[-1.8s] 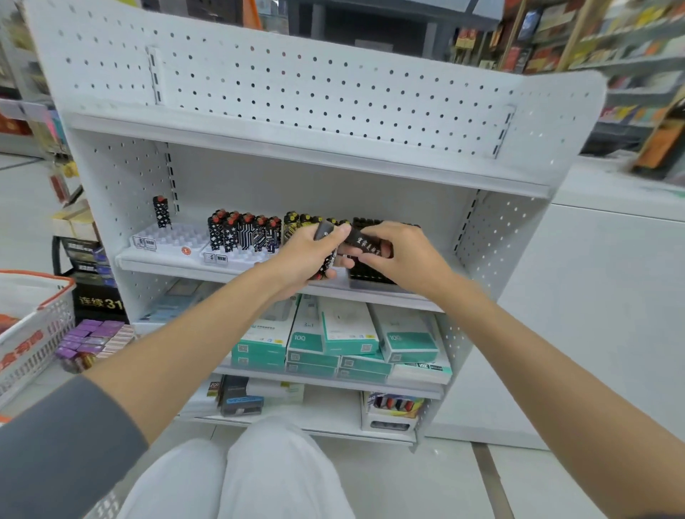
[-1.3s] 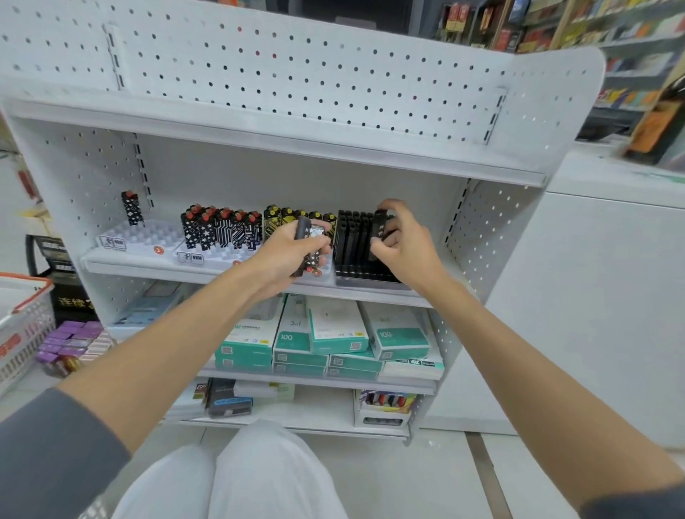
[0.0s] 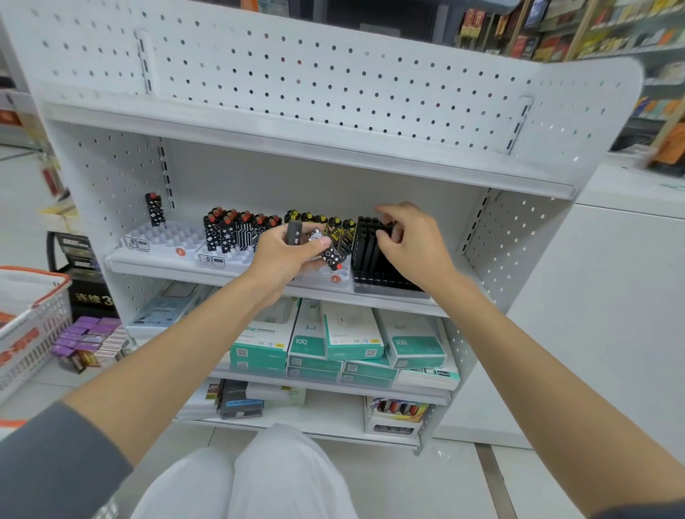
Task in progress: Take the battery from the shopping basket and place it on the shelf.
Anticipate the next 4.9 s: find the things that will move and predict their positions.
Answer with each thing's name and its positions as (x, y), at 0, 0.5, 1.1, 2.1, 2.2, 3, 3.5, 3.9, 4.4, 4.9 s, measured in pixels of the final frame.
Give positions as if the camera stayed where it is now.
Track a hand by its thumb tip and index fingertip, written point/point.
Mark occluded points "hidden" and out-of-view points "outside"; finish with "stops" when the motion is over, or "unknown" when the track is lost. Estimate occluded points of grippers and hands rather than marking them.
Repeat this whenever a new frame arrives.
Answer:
black and white dotted lighter: (327, 249) (268, 225) (239, 230) hidden hidden hidden hidden hidden hidden hidden
black lighter with white lettering: (293, 234) (230, 227) (180, 239) (251, 228) (274, 230) (389, 248) (388, 246) hidden hidden hidden
left hand: (326, 240)/(324, 227) (254, 216)/(261, 228) (190, 233)/(199, 222) (247, 218)/(228, 214) (272, 222)/(260, 215) (347, 264)/(345, 258) (340, 260)/(337, 252) (227, 298)/(224, 296) outside outside
right hand: (382, 232)/(373, 212) (277, 228)/(267, 214) (239, 223)/(241, 219) (275, 247)/(266, 222) (298, 240)/(292, 228) (392, 241)/(396, 224) (384, 247)/(384, 223) (310, 288)/(305, 277) (41, 490)/(39, 487) outside

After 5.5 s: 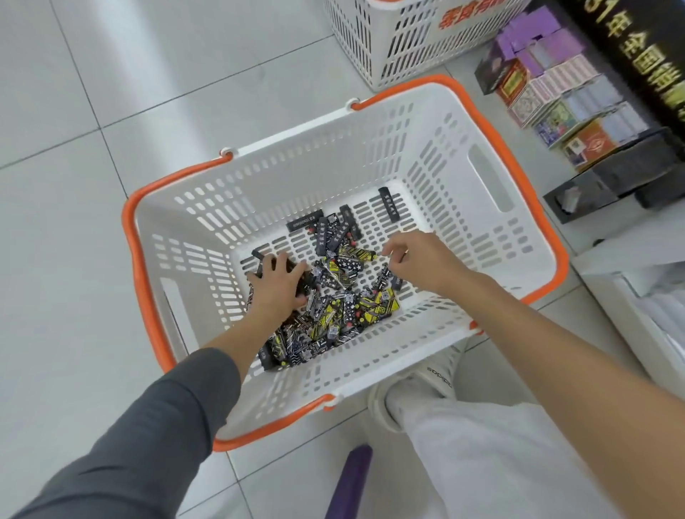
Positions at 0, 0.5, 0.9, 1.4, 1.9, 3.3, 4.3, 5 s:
handful of assorted lighters: hidden hidden hidden (314, 271) (318, 268) (327, 227) hidden hidden
left hand: (305, 301)/(302, 266) (312, 293)/(299, 275) (316, 325)/(308, 255) (337, 295)/(303, 245) (326, 295)/(313, 250) (359, 217)/(340, 218) unknown
right hand: (393, 263)/(382, 258) (398, 250)/(389, 248) (406, 249)/(396, 246) (412, 247)/(402, 246) (413, 250)/(401, 249) (429, 243)/(416, 242) unknown

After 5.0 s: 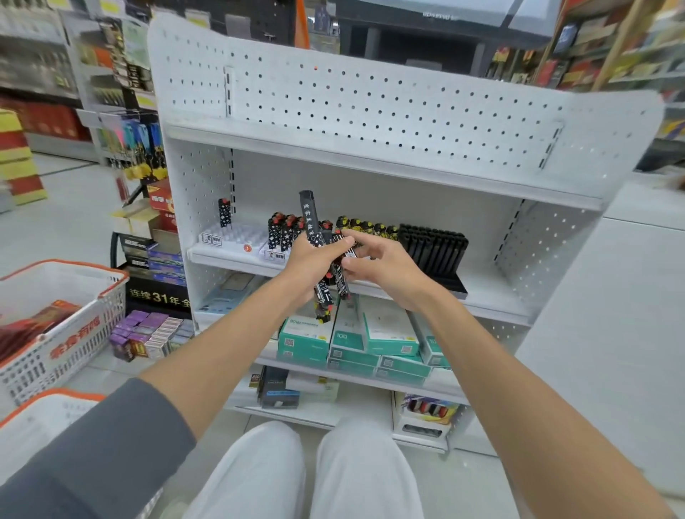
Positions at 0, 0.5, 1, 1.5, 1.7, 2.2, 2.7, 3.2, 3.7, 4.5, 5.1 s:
handful of assorted lighters: (324, 270) (288, 264) (261, 266) (254, 260) (248, 259) (237, 262) (235, 265) (280, 261) (364, 282) (369, 279) (317, 248)
black and white striped lighter: (339, 276) (334, 239) (318, 236) (312, 227) (298, 229) (272, 234) (271, 237) hidden hidden hidden hidden
black lighter with white lettering: (310, 216) (273, 218) (255, 222) (253, 230) (246, 231) (237, 234) (236, 236) (285, 230) (458, 249) (439, 249) hidden
left hand: (354, 237)/(342, 237) (312, 251)/(303, 247) (284, 244)/(279, 248) (279, 254)/(272, 254) (271, 255)/(264, 255) (263, 259)/(251, 258) (261, 261)/(251, 260) (307, 264)/(297, 263) (389, 270)/(383, 266) (395, 261)/(388, 257) (322, 215)/(317, 220)
right hand: (342, 261)/(342, 229) (337, 251)/(332, 241) (319, 236)/(308, 233) (313, 227)/(306, 209) (300, 227)/(300, 212) (277, 227)/(276, 214) (276, 225)/(270, 222) (285, 231)/(282, 206) (455, 244)/(467, 226) (427, 254)/(431, 233) (391, 255)/(382, 246)

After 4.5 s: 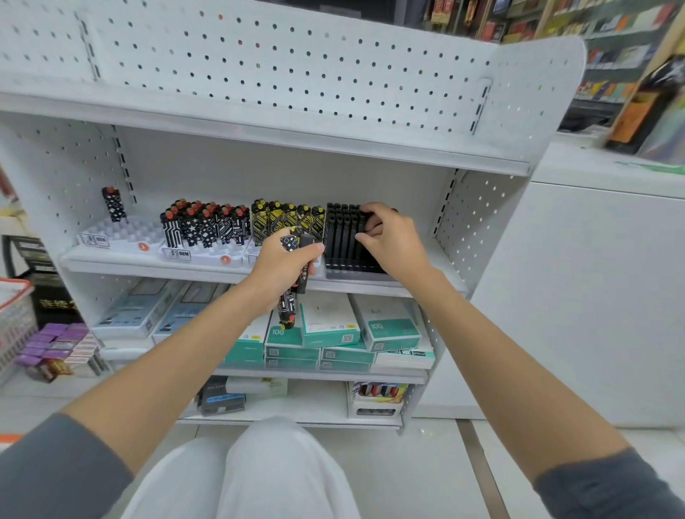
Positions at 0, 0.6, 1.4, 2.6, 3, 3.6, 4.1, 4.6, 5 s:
handful of assorted lighters: (293, 270) (222, 241) (172, 243) (222, 245) (220, 244) (212, 240) (168, 215) (140, 212) (156, 226)
yellow and black patterned lighter: hidden (244, 271) (249, 242) (280, 219) (276, 220) (277, 223) hidden hidden hidden
black and white patterned lighter: hidden hidden (191, 276) hidden hidden hidden (179, 279) (157, 256) (223, 246)
black lighter with white lettering: hidden hidden hidden hidden hidden hidden hidden (153, 220) (168, 238)
left hand: (320, 247)/(313, 243) (224, 199)/(217, 206) (175, 215)/(168, 219) (238, 254)/(231, 246) (237, 254)/(230, 247) (229, 251)/(224, 242) (191, 213)/(178, 205) (151, 189)/(139, 189) (176, 211)/(166, 211)
right hand: (358, 235)/(361, 210) (313, 241)/(302, 232) (272, 236)/(257, 234) (295, 211)/(277, 204) (290, 210)/(273, 205) (289, 207)/(273, 206) (237, 244)/(224, 229) (158, 280)/(167, 262) (239, 257)/(237, 246)

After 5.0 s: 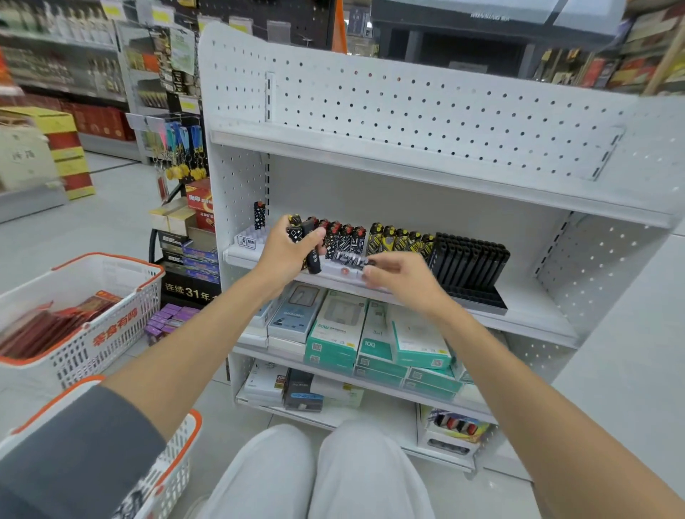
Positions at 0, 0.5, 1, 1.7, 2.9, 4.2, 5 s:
handful of assorted lighters: (305, 238) (324, 258) (279, 258) (280, 262) (413, 261) (426, 268) hidden
black and white patterned lighter: (351, 260) (368, 247) (334, 239) (317, 242) hidden hidden hidden
black lighter with white lettering: (311, 248) (329, 269) (286, 268) (290, 271) (448, 265) (480, 263) hidden
yellow and black patterned lighter: hidden (320, 239) (278, 241) (276, 246) (416, 255) (432, 263) (429, 246)
black and white dotted lighter: hidden (318, 251) (270, 253) (270, 257) (411, 263) (421, 270) (368, 255)
left hand: (322, 227)/(313, 227) (342, 249)/(335, 250) (298, 253)/(295, 254) (293, 257)/(287, 258) (431, 263)/(421, 247) (439, 280)/(443, 271) (388, 252)/(384, 260)
right hand: (364, 271)/(360, 261) (388, 242)/(381, 233) (343, 230)/(339, 223) (322, 234)/(315, 224) (461, 262)/(461, 243) (479, 263)/(476, 249) (445, 238)/(443, 227)

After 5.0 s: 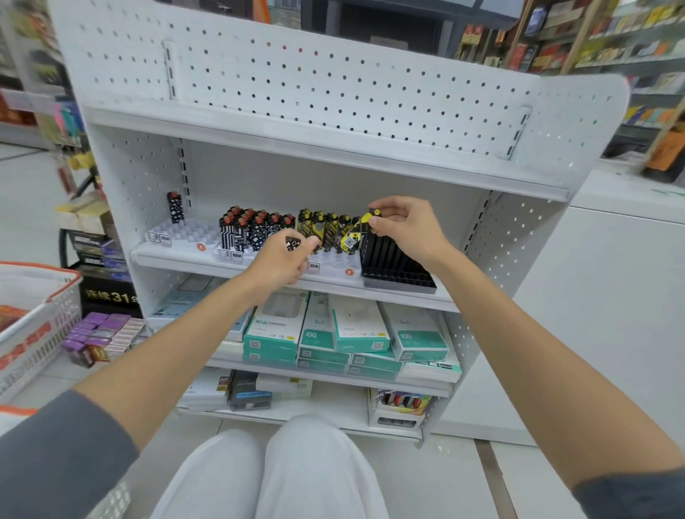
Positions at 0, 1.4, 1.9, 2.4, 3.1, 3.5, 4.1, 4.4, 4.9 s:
yellow and black patterned lighter: (356, 231) (332, 232) (329, 235) hidden hidden hidden hidden hidden hidden
black and white dotted lighter: (293, 244) (272, 246) (291, 241) (297, 226) (257, 233) (255, 235) hidden hidden hidden
left hand: (314, 240)/(312, 249) (280, 253)/(289, 233) (289, 248)/(279, 223) (256, 235)/(240, 217) (230, 251)/(215, 227) (230, 250)/(213, 224) (235, 401)/(226, 389) (246, 455)/(241, 447) (248, 482)/(244, 476)
right hand: (371, 222)/(369, 211) (328, 217)/(334, 221) (327, 218)/(313, 201) (305, 230)/(283, 193) (264, 227)/(252, 216) (266, 227)/(250, 204) (267, 395)/(257, 389) (299, 458)/(295, 454) (292, 486)/(291, 454)

